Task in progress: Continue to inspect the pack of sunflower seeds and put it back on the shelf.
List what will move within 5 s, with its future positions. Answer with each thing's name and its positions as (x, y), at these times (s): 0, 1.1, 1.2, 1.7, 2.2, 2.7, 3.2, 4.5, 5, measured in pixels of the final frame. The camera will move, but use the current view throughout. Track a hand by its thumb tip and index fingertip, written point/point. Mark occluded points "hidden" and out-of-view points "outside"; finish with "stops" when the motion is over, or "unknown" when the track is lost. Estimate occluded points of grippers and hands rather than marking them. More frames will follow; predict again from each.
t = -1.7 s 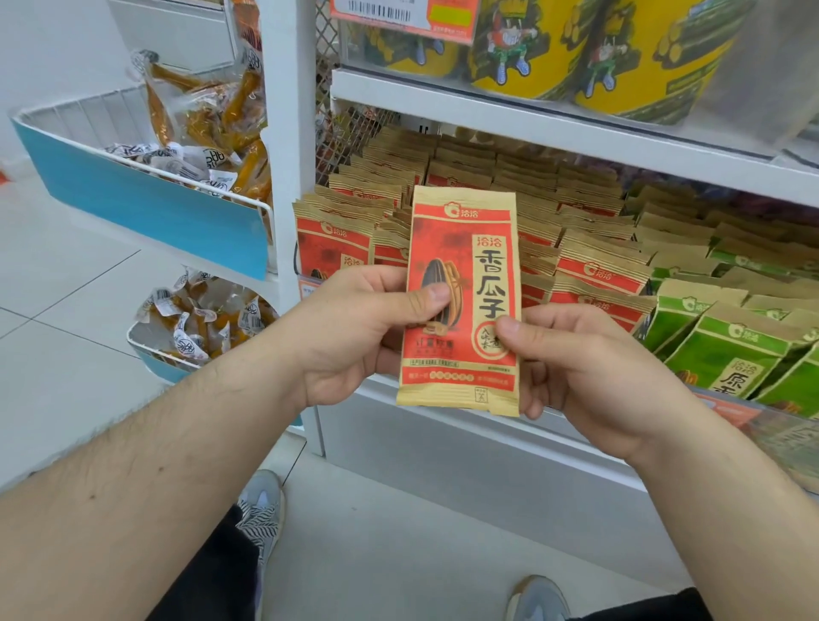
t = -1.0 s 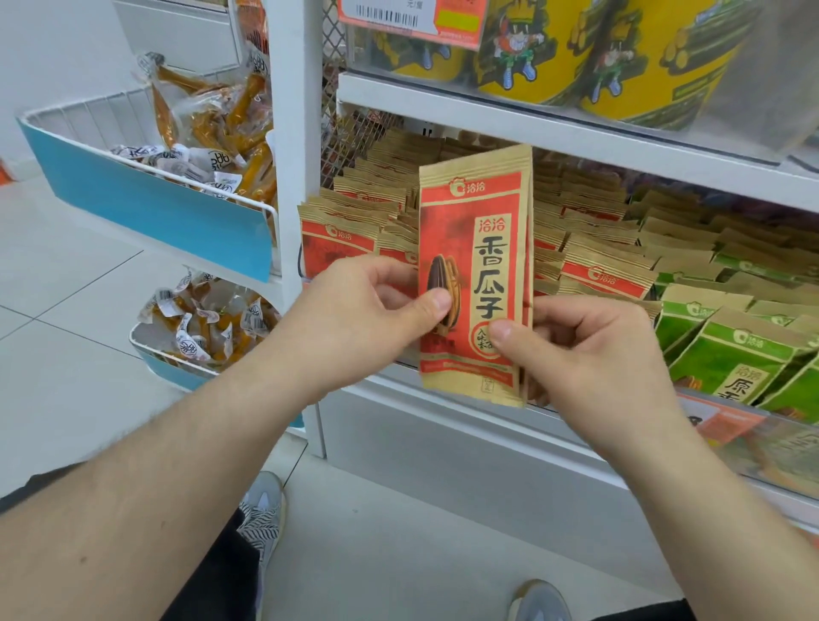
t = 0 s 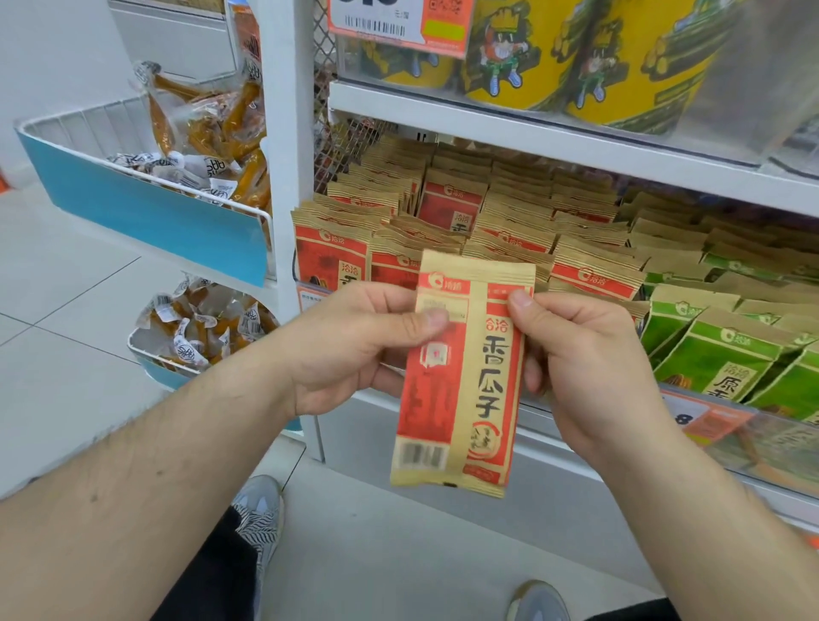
red sunflower seed pack: (463, 371) (456, 309) (454, 303) (450, 281) (437, 310) (444, 327) (477, 318) (446, 187) (436, 209)
red sunflower seed pack: hidden hidden hidden hidden hidden hidden hidden (387, 220) (293, 190)
left hand: (447, 325)/(469, 329) (431, 311)/(459, 298) (432, 299)/(457, 290) (417, 263)/(451, 282) (438, 317)/(439, 283) (441, 347)/(444, 297) (413, 221)/(419, 238) (316, 215)/(328, 242) (196, 159)/(197, 167)
right hand: (510, 293)/(493, 326) (493, 327)/(473, 365) (493, 322)/(473, 361) (485, 306)/(444, 331) (477, 309)/(464, 343) (480, 326)/(468, 326) (539, 278)/(520, 309) (474, 169)/(459, 179) (460, 203)/(450, 195)

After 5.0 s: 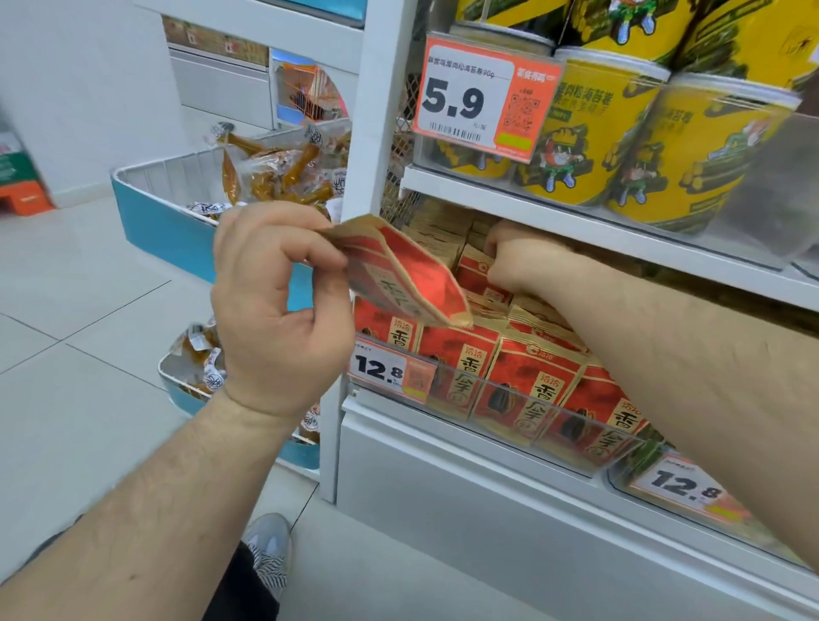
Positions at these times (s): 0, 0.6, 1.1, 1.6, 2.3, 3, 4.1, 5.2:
red sunflower seed pack: (477, 271) (465, 275) (464, 274) (497, 276) stops
red sunflower seed pack: (397, 271) (413, 348) (420, 384) (471, 448) (489, 437) (488, 357) (461, 355) (492, 437)
left hand: (320, 241)/(328, 252) (373, 298)/(388, 302) (389, 342)/(401, 350) (473, 365)/(469, 354) (489, 379)/(493, 375) (473, 363)/(482, 353) (470, 319)/(491, 349) (487, 383)/(494, 377)
right hand: (502, 269)/(491, 260) (482, 293)/(481, 286) (466, 242)/(451, 250) (505, 354)/(503, 400) (555, 339)/(541, 389) (525, 392)/(501, 415) (456, 437)/(495, 396) (535, 357)/(505, 396)

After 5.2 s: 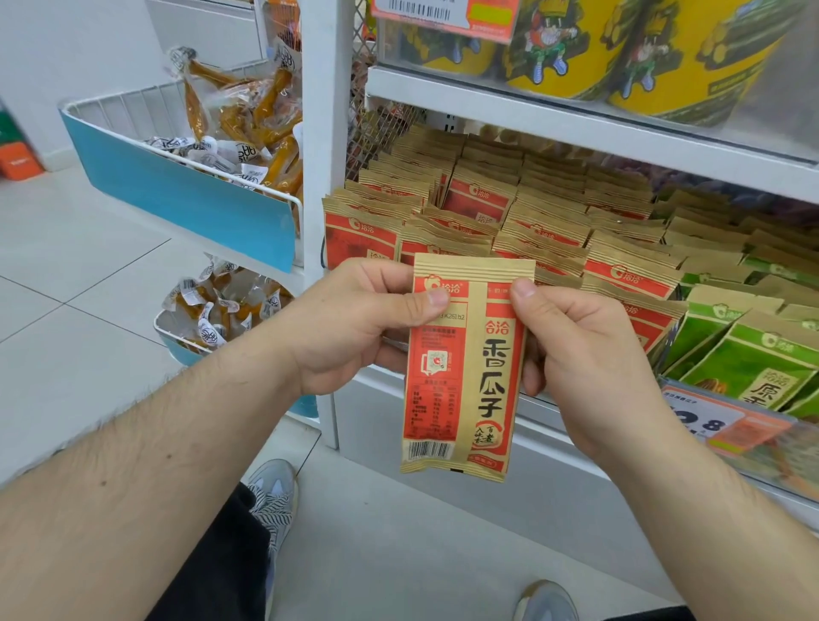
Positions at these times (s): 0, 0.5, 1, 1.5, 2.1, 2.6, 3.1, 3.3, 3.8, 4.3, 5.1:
red sunflower seed pack: (466, 368) (457, 319) (461, 299) (463, 272) (447, 272) (461, 298) (648, 144) (623, 106) (504, 166) (467, 189) (452, 189)
red sunflower seed pack: hidden hidden hidden hidden hidden hidden hidden hidden hidden (455, 218) (287, 134)
left hand: (457, 307)/(469, 304) (449, 283)/(460, 279) (435, 298)/(467, 293) (424, 242)/(468, 282) (453, 301)/(451, 269) (450, 328)/(457, 283) (434, 185)/(421, 202) (459, 233)/(455, 218) (469, 248)/(457, 230) (422, 196)/(436, 204) (198, 109)/(169, 44)
right hand: (515, 279)/(481, 324) (475, 320)/(466, 351) (484, 345)/(460, 327) (481, 339)/(452, 314) (492, 297)/(452, 321) (477, 326)/(477, 307) (743, 143)/(655, 169) (683, 119)/(668, 153) (532, 161)/(509, 149) (479, 186)/(490, 185) (468, 205)/(465, 200)

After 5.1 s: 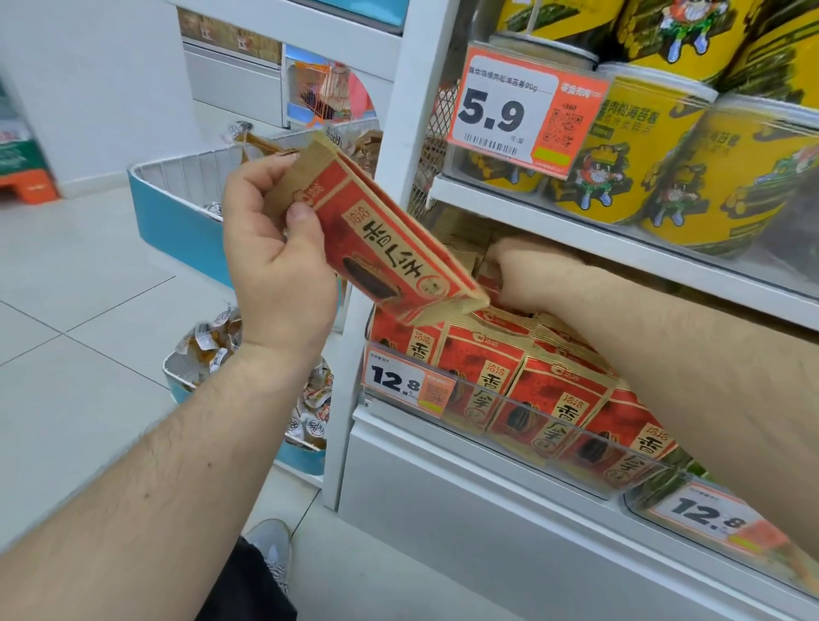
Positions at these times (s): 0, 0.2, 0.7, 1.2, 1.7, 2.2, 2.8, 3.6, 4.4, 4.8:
red sunflower seed pack: (489, 275) (479, 290) (481, 287) (516, 292) stops
red sunflower seed pack: (374, 238) (376, 305) (414, 362) (462, 418) (518, 452) (544, 475) (539, 424) (547, 381) (554, 358) (505, 375)
left hand: (298, 212)/(294, 167) (319, 242)/(329, 194) (384, 279)/(415, 257) (458, 338)/(493, 317) (513, 371)/(499, 368) (535, 386)/(524, 386) (521, 386)/(522, 378) (539, 397)/(538, 387) (537, 410)/(535, 375) (534, 387)/(536, 377)
right hand: (504, 291)/(502, 287) (496, 305)/(490, 301) (484, 314)/(489, 308) (528, 317)/(513, 296) (571, 354)/(559, 383) (587, 360)/(584, 398) (572, 385)/(572, 417) (573, 395)/(539, 411) (569, 430)/(547, 392) (506, 440)/(514, 411)

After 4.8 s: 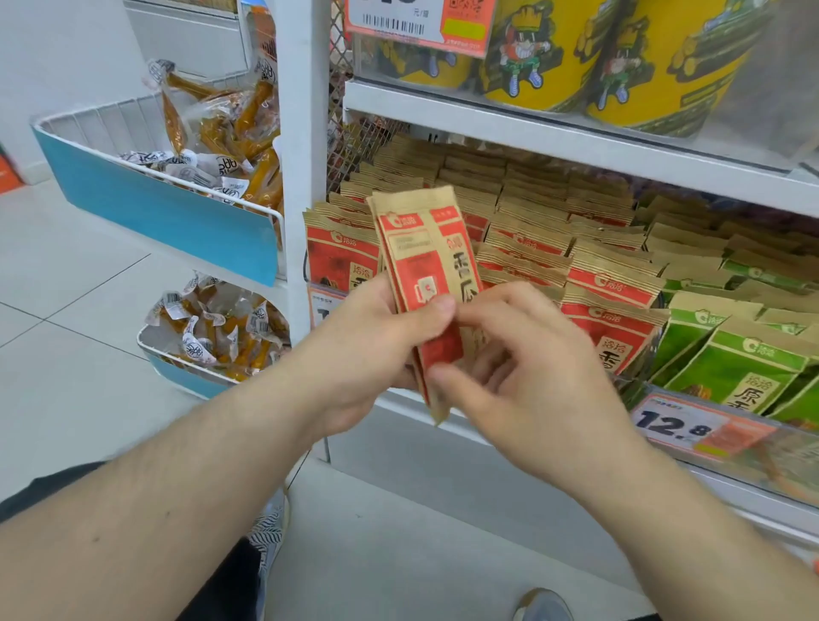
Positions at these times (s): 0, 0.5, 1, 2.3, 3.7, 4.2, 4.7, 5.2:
red sunflower seed pack: (431, 294) (477, 369) (469, 329) (437, 291) (484, 184) (445, 242) (439, 225) (422, 239)
red sunflower seed pack: hidden hidden hidden hidden hidden (346, 145) (299, 138) (291, 137)
left hand: (462, 304)/(469, 295) (453, 302)/(477, 304) (454, 305)/(473, 289) (437, 315)/(431, 272) (442, 237)/(434, 255) (262, 123)/(281, 122) (199, 122)/(215, 113) (193, 119)/(207, 109)
right hand: (432, 362)/(443, 332) (524, 283)/(512, 327) (470, 330)/(473, 351) (489, 294)/(453, 343) (511, 174)/(484, 173) (465, 221)/(475, 226) (468, 208)/(461, 207) (428, 231)/(432, 235)

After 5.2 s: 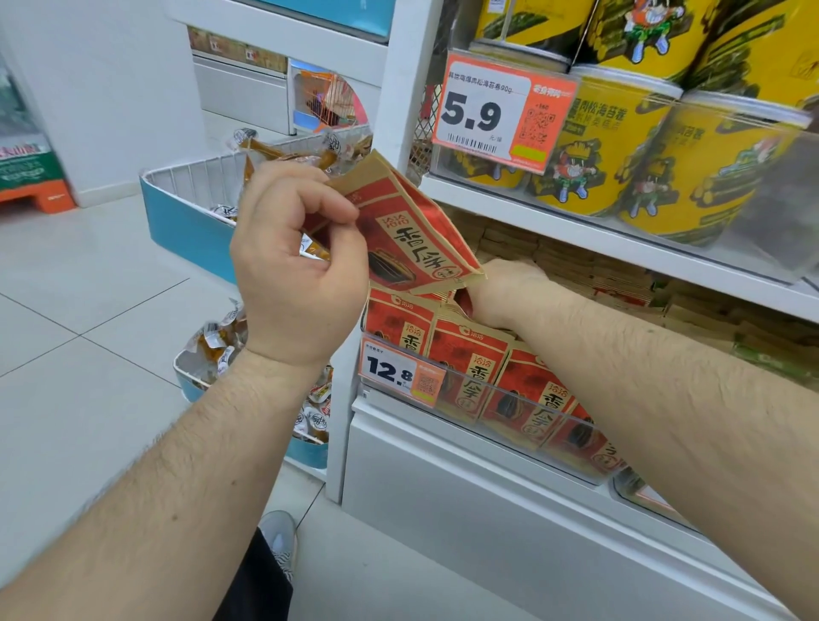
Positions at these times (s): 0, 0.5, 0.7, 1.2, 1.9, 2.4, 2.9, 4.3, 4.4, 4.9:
red sunflower seed pack: (465, 301) (487, 299) (517, 298) stops
red sunflower seed pack: (398, 230) (407, 337) (442, 386) (500, 450) (511, 439) (514, 404) (520, 383) (475, 380) (492, 402) (508, 437)
left hand: (326, 212)/(343, 208) (380, 262)/(401, 260) (417, 316)/(445, 324) (490, 376)/(494, 368) (500, 375)/(506, 378) (491, 355)/(501, 365) (499, 366)/(515, 369) (472, 378)/(497, 361) (471, 398)/(500, 376) (495, 373)/(508, 380)
right hand: (471, 295)/(473, 298) (476, 265)/(469, 281) (486, 294)/(479, 305) (542, 361)/(534, 399) (559, 359)/(547, 397) (536, 380)/(535, 432) (553, 397)/(531, 427) (470, 453)/(502, 346) (509, 395)/(523, 347) (549, 364)/(536, 396)

